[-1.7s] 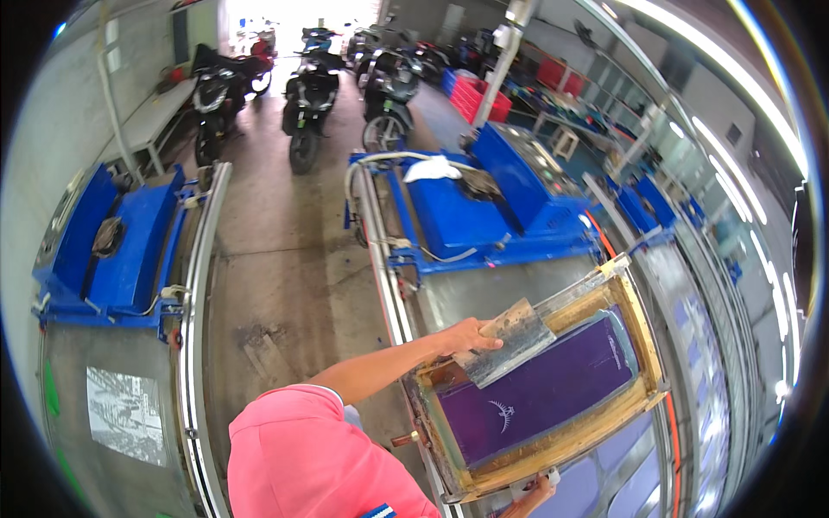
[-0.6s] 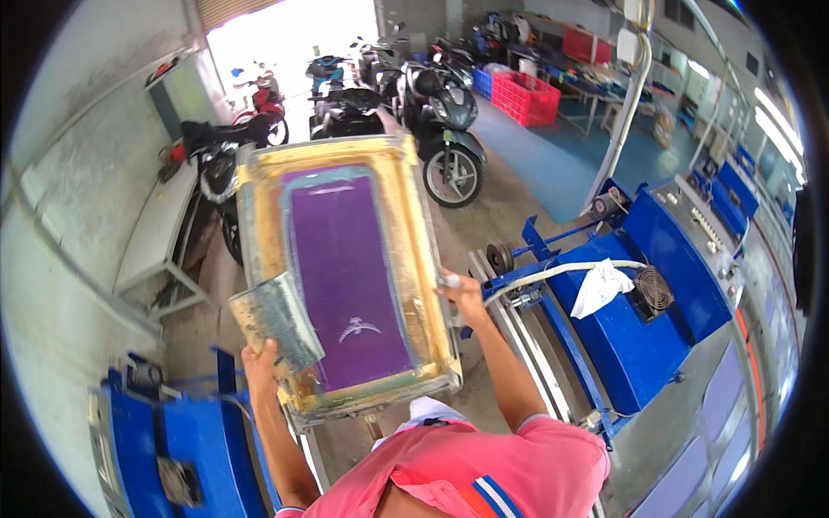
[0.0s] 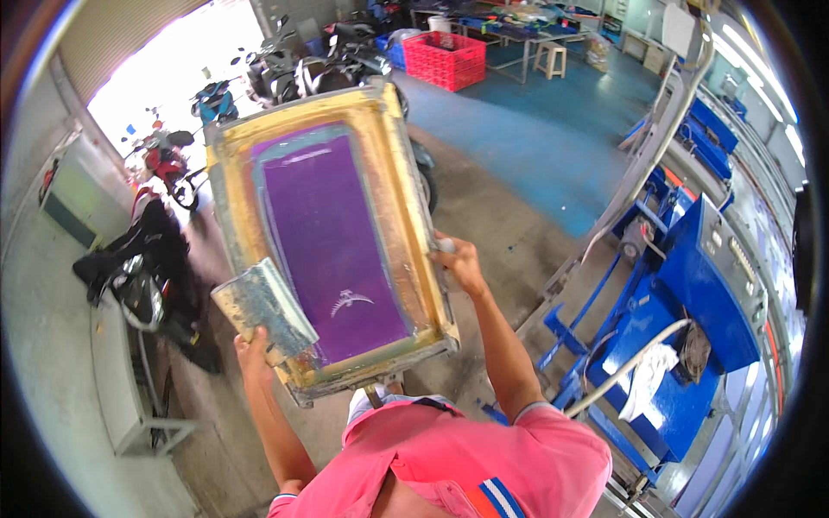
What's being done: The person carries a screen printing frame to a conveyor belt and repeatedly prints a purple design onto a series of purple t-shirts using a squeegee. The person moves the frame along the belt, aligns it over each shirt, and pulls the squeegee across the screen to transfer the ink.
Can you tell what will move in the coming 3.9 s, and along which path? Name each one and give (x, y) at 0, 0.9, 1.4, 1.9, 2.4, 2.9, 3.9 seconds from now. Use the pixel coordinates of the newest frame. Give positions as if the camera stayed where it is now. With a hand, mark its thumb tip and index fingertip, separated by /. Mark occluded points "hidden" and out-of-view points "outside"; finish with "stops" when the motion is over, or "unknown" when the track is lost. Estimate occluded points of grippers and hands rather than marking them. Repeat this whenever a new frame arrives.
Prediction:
wooden screen printing frame with purple mesh: (330, 242) (556, 127) (598, 142) (645, 145) (677, 168) (715, 217) (754, 334)
squeegee with wooden handle: (264, 311) (507, 111) (566, 116) (610, 120) (654, 136) (695, 186) (767, 314)
left hand: (259, 327)/(251, 323) (502, 109)/(500, 117) (560, 109)/(564, 119) (604, 114)/(606, 122) (650, 127)/(652, 139) (694, 178)/(693, 188) (769, 307)/(765, 316)
right hand: (433, 256)/(434, 238) (604, 177)/(613, 173) (622, 184)/(631, 188) (652, 175)/(660, 185) (666, 187)/(674, 203) (706, 239)/(712, 243) (733, 336)/(728, 343)

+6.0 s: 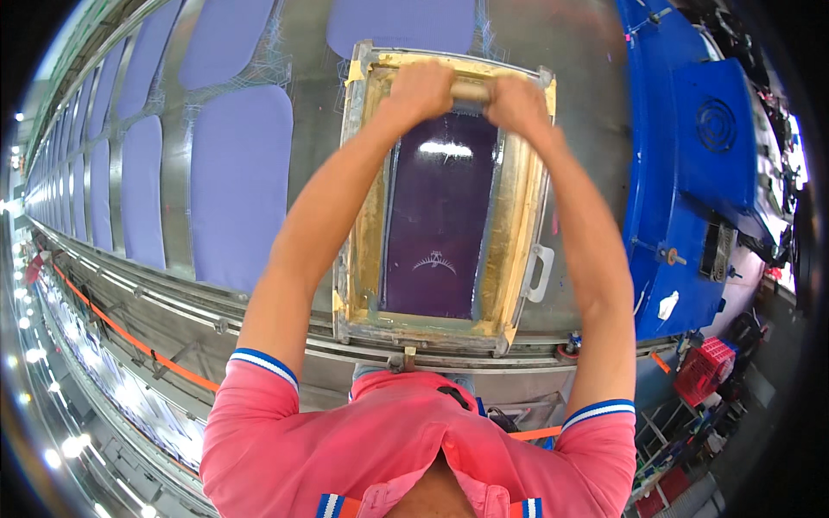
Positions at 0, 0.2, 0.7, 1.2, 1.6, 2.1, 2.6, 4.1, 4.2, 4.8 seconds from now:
wooden screen printing frame with purple mesh: (440, 205) (440, 205) (440, 205) (440, 205) (440, 205) (440, 205) (433, 193) (249, 190) (247, 188) (244, 184)
squeegee with wooden handle: (466, 93) (466, 68) (435, 273) (451, 172) (468, 75) (433, 299) (427, 304) (256, 284) (252, 277) (265, 79)
left hand: (441, 90)/(445, 87) (443, 66)/(448, 63) (412, 271)/(416, 269) (423, 173)/(430, 167) (443, 74)/(447, 70) (409, 302)/(419, 289) (405, 304)/(414, 294) (242, 286)/(247, 275) (241, 279)/(245, 268) (253, 81)/(262, 76)
right hand: (498, 102)/(490, 96) (494, 79)/(486, 73) (460, 272)/(458, 270) (480, 178)/(474, 173) (493, 87)/(488, 78) (455, 299)/(454, 293) (535, 216)/(541, 213) (355, 195)/(363, 198) (355, 194)/(364, 198) (265, 87)/(274, 65)

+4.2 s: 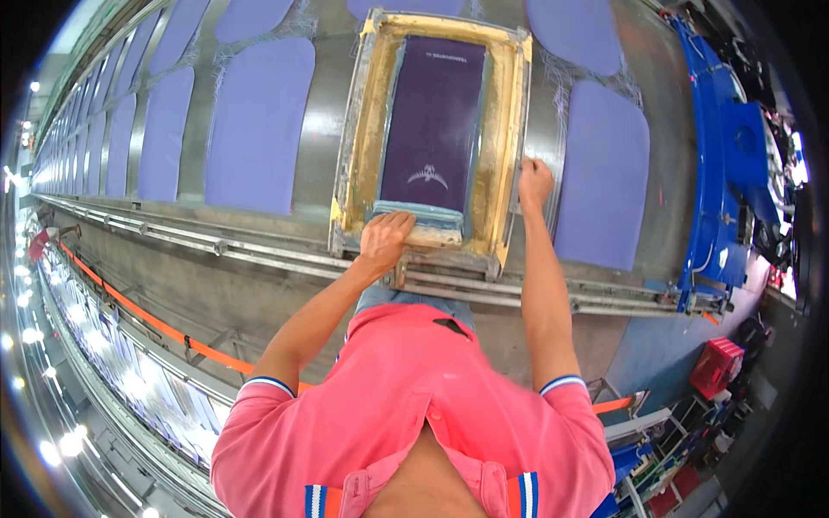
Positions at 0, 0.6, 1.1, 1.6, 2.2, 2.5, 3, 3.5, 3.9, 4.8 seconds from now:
wooden screen printing frame with purple mesh: (433, 131) (435, 125) (435, 125) (435, 125) (435, 125) (435, 125) (447, 130) (361, 101) (291, 114) (272, 117)
squeegee with wooden handle: (418, 227) (468, 37) (435, 130) (431, 166) (452, 51) (431, 173) (434, 224) (368, 196) (293, 191) (282, 148)
left hand: (401, 230)/(412, 216) (441, 35)/(447, 34) (417, 128)/(427, 125) (412, 166)/(418, 163) (432, 51)/(439, 49) (410, 175)/(421, 170) (415, 233)/(418, 228) (351, 207)/(353, 203) (282, 200)/(284, 197) (275, 156)/(279, 150)
right hand: (529, 158)/(528, 164) (486, 43)/(491, 28) (457, 130)/(455, 128) (452, 170)/(449, 168) (472, 58)/(469, 57) (450, 175)/(448, 170) (534, 157)/(542, 162) (489, 111)/(494, 118) (404, 114)/(409, 120) (385, 133)/(394, 135)

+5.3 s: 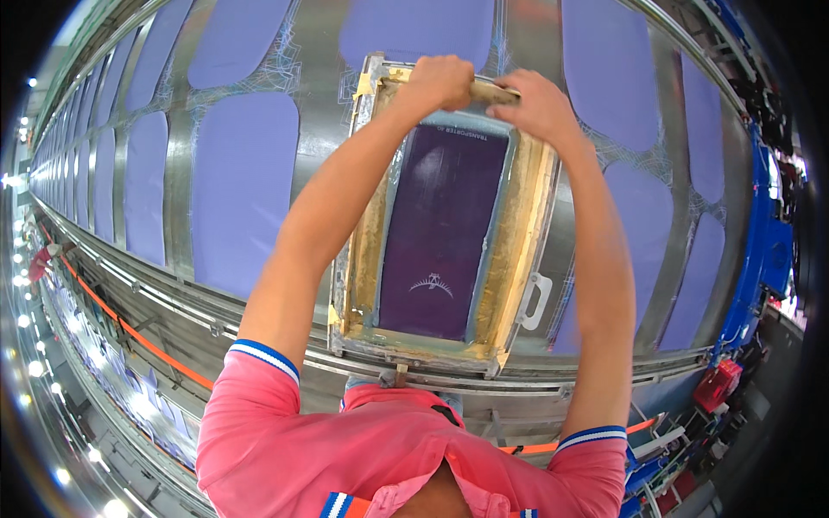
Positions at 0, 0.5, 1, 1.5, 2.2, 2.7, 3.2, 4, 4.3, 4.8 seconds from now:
wooden screen printing frame with purple mesh: (442, 223) (442, 223) (442, 223) (442, 223) (442, 223) (450, 219) (282, 195) (260, 198) stops
squeegee with wooden handle: (479, 92) (439, 233) (434, 259) (468, 92) (422, 333) (440, 304) (297, 277) (261, 297) (254, 251) (273, 76)
left hand: (455, 91)/(460, 89) (415, 232)/(425, 227) (413, 257)/(417, 252) (443, 95)/(452, 90) (410, 335)/(413, 327) (418, 312)/(420, 309) (285, 285)/(287, 279) (248, 300)/(253, 290) (244, 255)/(248, 248) (258, 84)/(268, 79)
right hand: (497, 111)/(504, 88) (462, 236)/(459, 233) (458, 266)/(455, 261) (491, 106)/(484, 100) (450, 326)/(456, 304) (566, 224)/(564, 224) (405, 199)/(409, 200) (370, 202)/(381, 207) (357, 209)/(377, 204) (277, 93)/(288, 72)

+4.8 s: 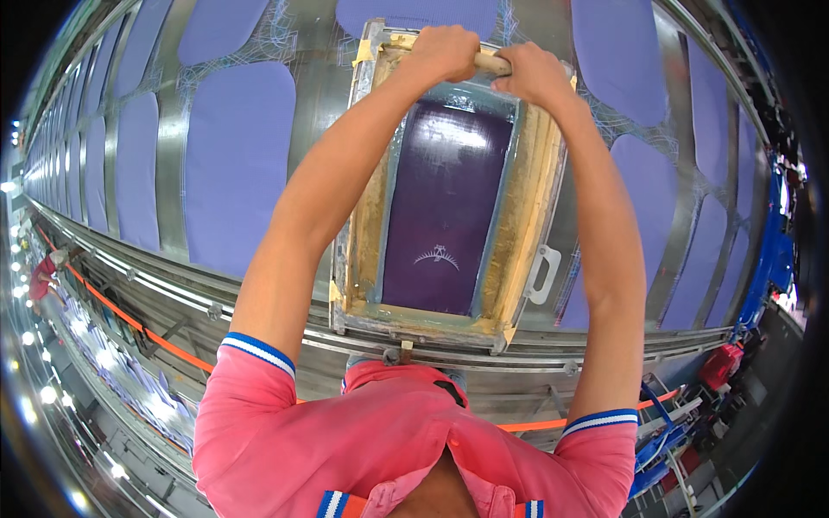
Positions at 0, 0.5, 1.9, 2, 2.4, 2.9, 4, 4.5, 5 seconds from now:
wooden screen printing frame with purple mesh: (447, 194) (447, 194) (447, 194) (447, 194) (447, 194) (423, 181) (281, 162) (257, 154) (257, 154)
squeegee with wooden handle: (483, 62) (449, 217) (439, 249) (430, 294) (431, 300) (420, 288) (278, 245) (281, 55) (283, 83)
left hand: (459, 64)/(467, 60) (424, 216)/(434, 209) (417, 248)/(429, 238) (410, 292)/(421, 281) (407, 304)/(418, 292) (393, 292)/(396, 284) (274, 255)/(273, 248) (268, 68)/(277, 61) (260, 92)/(268, 85)
right hand: (495, 86)/(501, 63) (469, 218)/(469, 214) (461, 250)/(460, 245) (447, 294)/(448, 287) (543, 226)/(554, 216) (553, 214)/(547, 216) (406, 175)/(408, 175) (290, 55)/(307, 35) (295, 86)/(298, 82)

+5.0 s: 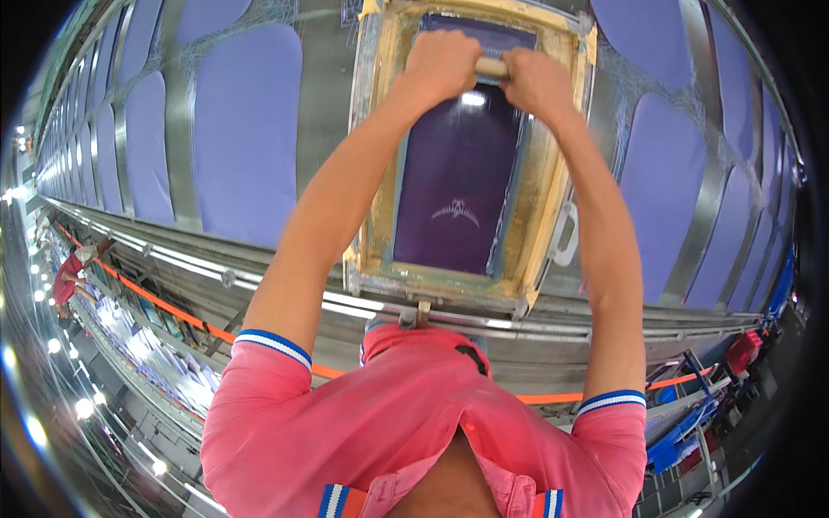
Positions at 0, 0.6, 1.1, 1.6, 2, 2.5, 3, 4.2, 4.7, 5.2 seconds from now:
wooden screen printing frame with purple mesh: (461, 145) (461, 145) (461, 145) (461, 145) (461, 145) (459, 127) (403, 109) (379, 114) stops
squeegee with wooden handle: (487, 67) (448, 225) outside (453, 218) (441, 262) (464, 248) (410, 228) (400, 53) outside (371, 248)
left hand: (455, 69)/(462, 63) (423, 222)/(435, 216) (459, 3)/outside (428, 219)/(443, 206) (419, 268)/(432, 254) (444, 256)/(447, 247) (391, 237)/(393, 233) (374, 56)/(383, 55) outside (352, 242)/(366, 232)
right hand: (506, 76)/(504, 71) (473, 229)/(470, 224) (516, 12)/(509, 7) (478, 221)/(476, 215) (541, 191)/(560, 175) (617, 166)/(613, 161) (564, 146)/(558, 146) (523, 84)/(546, 71) outside (394, 250)/(393, 243)

